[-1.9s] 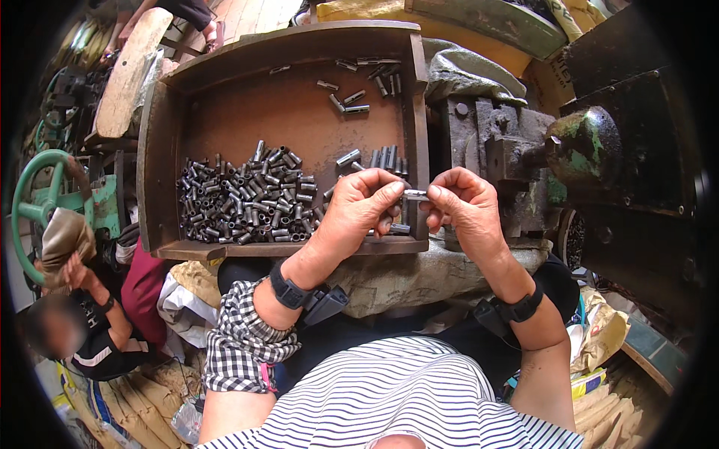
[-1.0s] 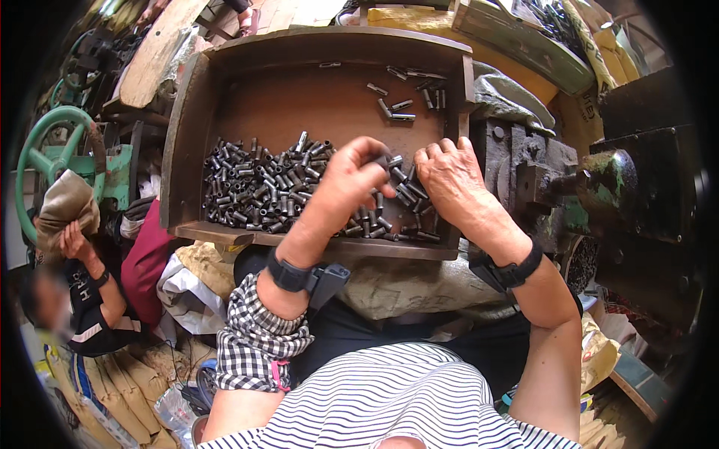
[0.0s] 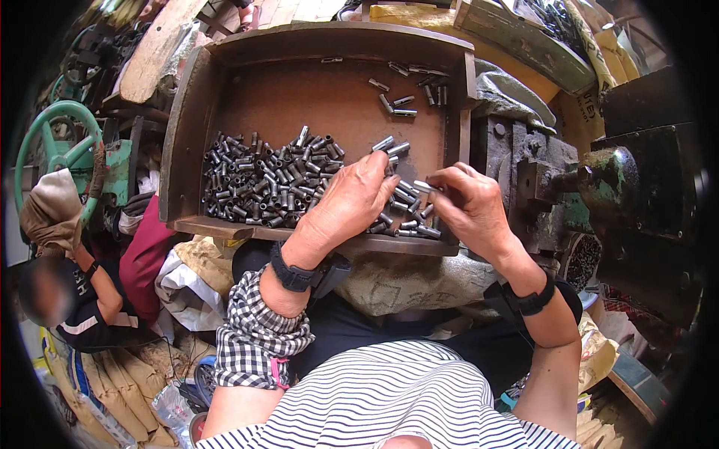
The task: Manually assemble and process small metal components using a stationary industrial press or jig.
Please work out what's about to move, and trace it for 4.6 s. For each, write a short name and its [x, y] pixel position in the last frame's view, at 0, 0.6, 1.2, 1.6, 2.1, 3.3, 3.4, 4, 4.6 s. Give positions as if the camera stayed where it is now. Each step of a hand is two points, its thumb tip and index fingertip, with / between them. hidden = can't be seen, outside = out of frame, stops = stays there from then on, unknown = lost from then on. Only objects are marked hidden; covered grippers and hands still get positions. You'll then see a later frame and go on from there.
small steel tube: [425, 186] [449, 194] [449, 189] [447, 191] [446, 204] hidden hidden hidden hidden
left hand: [397, 180]/[384, 173] [439, 198]/[440, 197] [427, 180]/[432, 178] [431, 181]/[433, 184] [438, 220]/[443, 199] [385, 204]/[377, 193] [385, 202]/[378, 191] [422, 191]/[419, 186] [423, 185]/[424, 186]
right hand: [437, 196]/[438, 182] [455, 204]/[449, 187] [469, 187]/[463, 191] [468, 186]/[461, 196] [459, 198]/[456, 210] [442, 211]/[440, 186] [443, 210]/[442, 189] [459, 191]/[457, 190] [456, 197]/[455, 189]

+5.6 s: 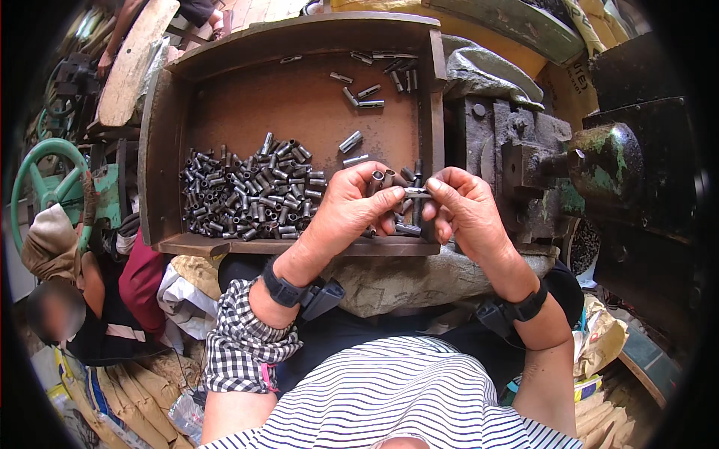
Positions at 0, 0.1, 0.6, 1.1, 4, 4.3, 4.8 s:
small steel tube: [417, 193] [417, 194] [413, 205] [404, 186] [502, 163] [504, 161] hidden
bunch of dark metal sleeves: [382, 180] [384, 180] [385, 193] [376, 183] [489, 153] stops
left hand: [400, 190]/[400, 187] [404, 194]/[402, 189] [407, 210]/[403, 198] [399, 193]/[396, 188] [496, 162]/[498, 152] [505, 164]/[503, 157] [490, 161]/[490, 147]
right hand: [437, 179]/[430, 189] [437, 182]/[431, 191] [427, 196]/[424, 206] [420, 190]/[413, 192] unknown

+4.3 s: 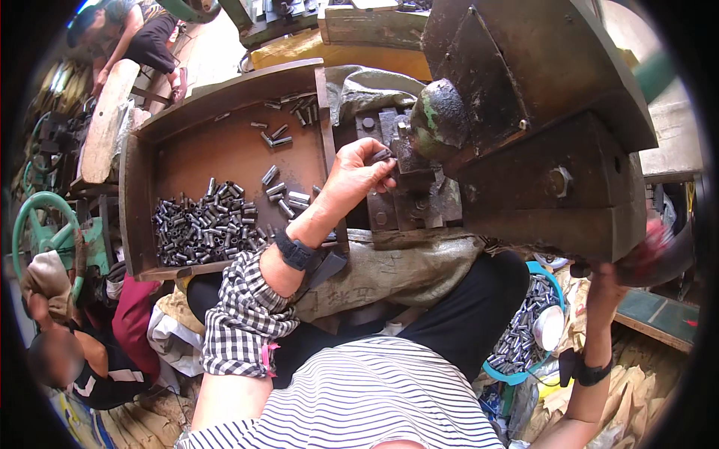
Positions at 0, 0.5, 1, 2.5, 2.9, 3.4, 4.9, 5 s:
small steel tube: hidden hidden hidden hidden hidden [322, 187] [319, 206] [319, 215]
left hand: [392, 163]/[392, 158] [372, 164]/[378, 153] [382, 162]/[385, 157] [289, 220]/[286, 210] [296, 221]/[297, 218] [303, 212]/[297, 202] [303, 202]/[309, 199] [310, 215]/[315, 210]
right hand: [616, 253]/[626, 237] [660, 300]/[666, 277] [659, 281]/[663, 258] [316, 197]/[313, 191] [316, 196]/[314, 189] [322, 199]/[326, 190] [331, 197]/[332, 198] [332, 204]/[333, 205]

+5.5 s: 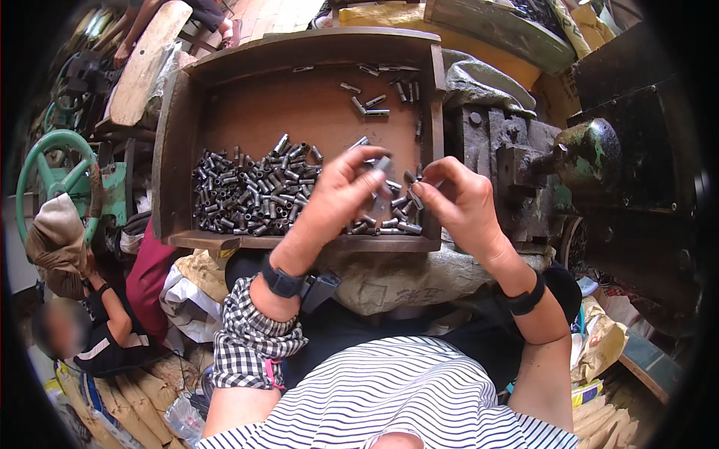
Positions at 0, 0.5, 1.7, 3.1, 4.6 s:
left hand: [379, 174]/[385, 159] [376, 187]/[375, 177] [409, 187]/[411, 188] [408, 180]/[411, 181] [406, 224]/[431, 191]
right hand: [419, 190]/[430, 180] [421, 204]/[420, 194] [444, 185]/[443, 183] [443, 197]/[440, 184] [446, 196]/[448, 197]

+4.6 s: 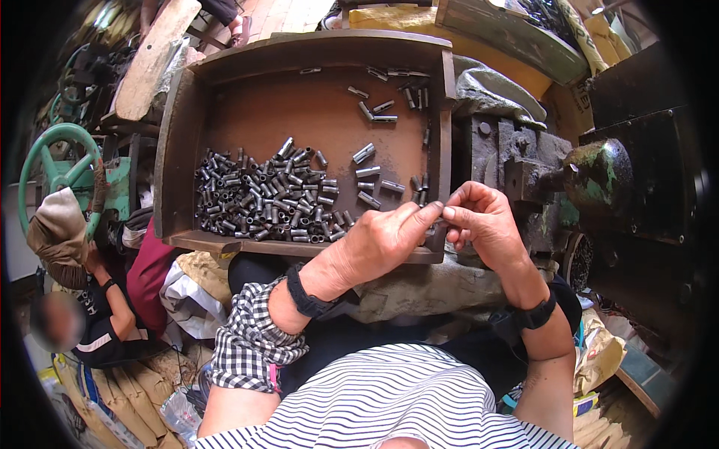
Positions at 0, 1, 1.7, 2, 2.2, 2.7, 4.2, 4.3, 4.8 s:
bunch of dark metal sleeves: hidden hidden hidden hidden [381, 179] [389, 181] [402, 199] [396, 191] [400, 199]
left hand: [409, 233]/[437, 202] [339, 179]/[347, 168] [370, 186]/[360, 181] [370, 188]/[360, 180] [392, 193]/[392, 186] [402, 190]/[406, 184] [417, 208]/[415, 201] stops
right hand: [451, 208]/[453, 208] [405, 191]/[401, 182] [426, 217]/[435, 205] [425, 215]/[423, 196] [437, 199]/[431, 196] [446, 190]/[442, 193] [452, 196]/[451, 202] [449, 197]/[450, 203] [445, 199]/[446, 204]

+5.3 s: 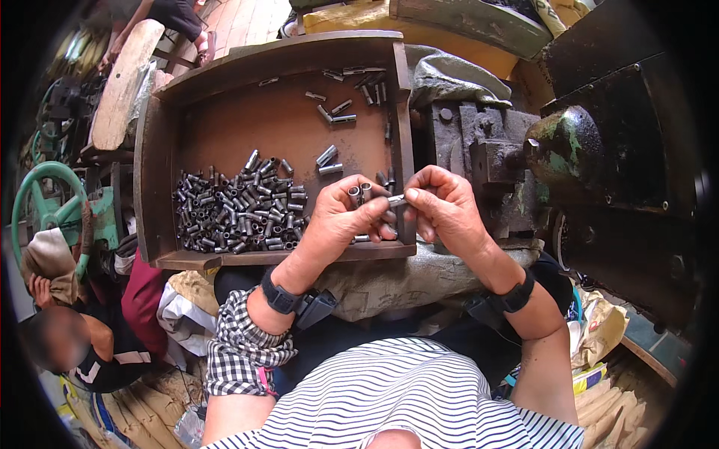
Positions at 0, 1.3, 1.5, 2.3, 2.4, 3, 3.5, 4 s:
bunch of dark metal sleeves: [359, 193] [356, 182] [355, 183] [337, 170] [342, 171] [341, 178] [313, 173] [344, 186]
small steel tube: hidden hidden hidden [369, 168] [370, 173] [379, 178] [427, 170] [402, 195]
left hand: [384, 201]/[385, 195] [371, 168]/[378, 179] [375, 168]/[377, 181] [349, 167]/[359, 164] [354, 167]/[364, 166] [359, 172]/[367, 173] [339, 169]/[344, 170] [365, 184]/[372, 181]
right hand: [415, 188]/[412, 192] [381, 219]/[387, 219] [374, 215]/[379, 214] [381, 165]/[387, 180] [382, 167]/[390, 181] [391, 171]/[391, 183] [434, 175]/[428, 188] [421, 186]/[417, 203]

